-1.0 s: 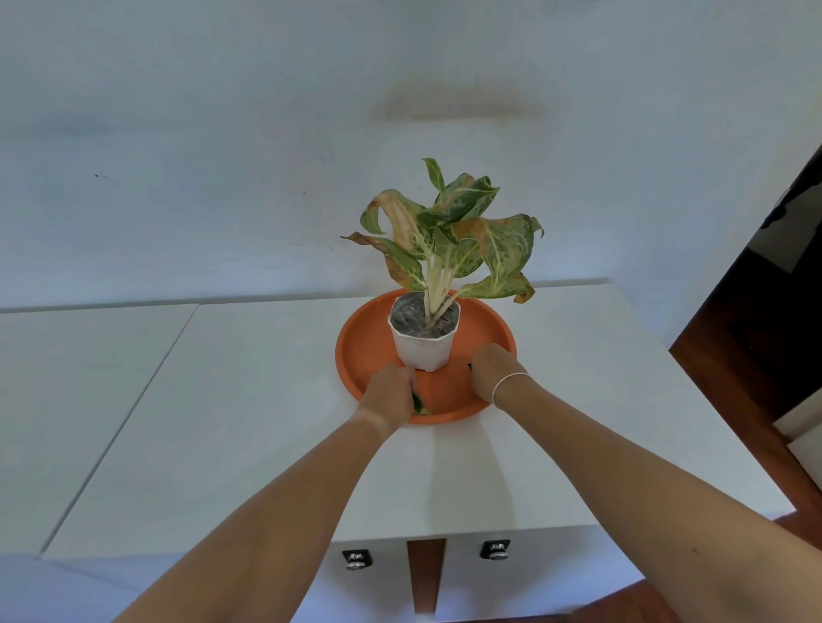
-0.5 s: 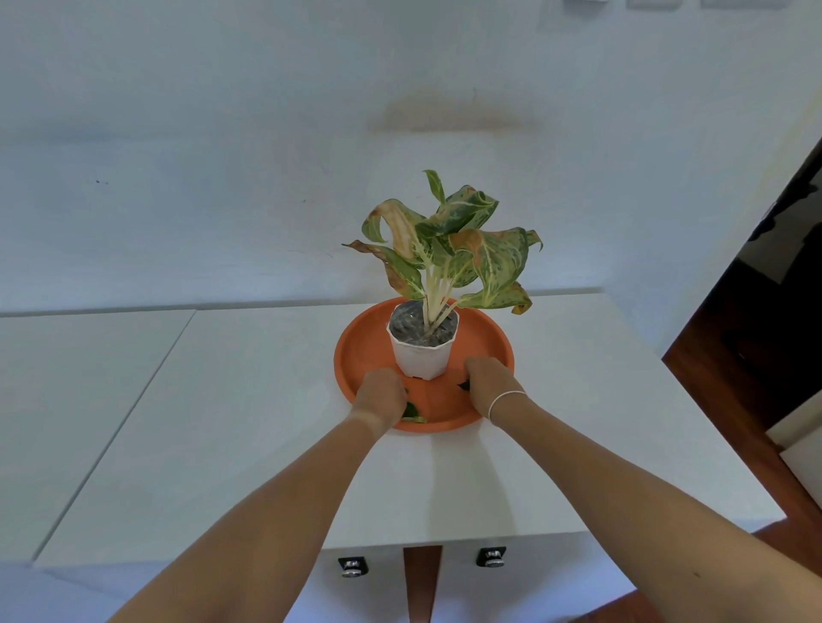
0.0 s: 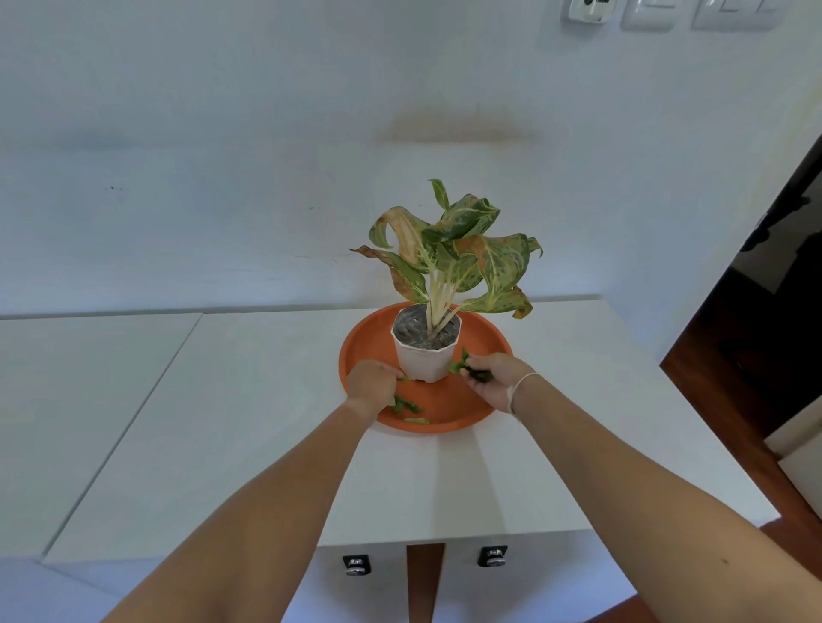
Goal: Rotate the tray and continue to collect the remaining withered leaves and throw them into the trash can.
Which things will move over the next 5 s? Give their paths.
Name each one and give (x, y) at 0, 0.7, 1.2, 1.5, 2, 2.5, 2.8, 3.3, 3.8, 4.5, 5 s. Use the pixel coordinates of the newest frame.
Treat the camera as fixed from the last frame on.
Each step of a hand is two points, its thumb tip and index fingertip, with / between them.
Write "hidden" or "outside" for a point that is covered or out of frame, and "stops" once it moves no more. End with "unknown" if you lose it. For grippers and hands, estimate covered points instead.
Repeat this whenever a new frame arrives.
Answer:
bunch of green leaves with a long pale leaf: (405, 405) (402, 404) (396, 399) (393, 394) (365, 404) (333, 416) (329, 424) (319, 433) (341, 417) (595, 467) outside
bunch of small dark green leaves: (471, 370) (444, 390) (425, 404) (414, 413) hidden hidden hidden (391, 394) (425, 388) (708, 474) outside
left hand: (377, 376)/(400, 377) (392, 360)/(386, 381) (401, 406)/(398, 402) (391, 388)/(385, 402) (368, 360)/(364, 382) (346, 361)/(342, 373) (342, 366)/(339, 382) (335, 380)/(330, 387) (358, 365)/(349, 371) (621, 428)/(621, 433) outside
right hand: (465, 367)/(463, 358) (447, 367)/(453, 386) (419, 414)/(408, 396) (417, 408)/(409, 402) (424, 385)/(430, 400) (418, 384)/(428, 386) (409, 393)/(392, 379) (397, 394)/(388, 392) (425, 384)/(427, 390) (717, 465)/(721, 485) outside

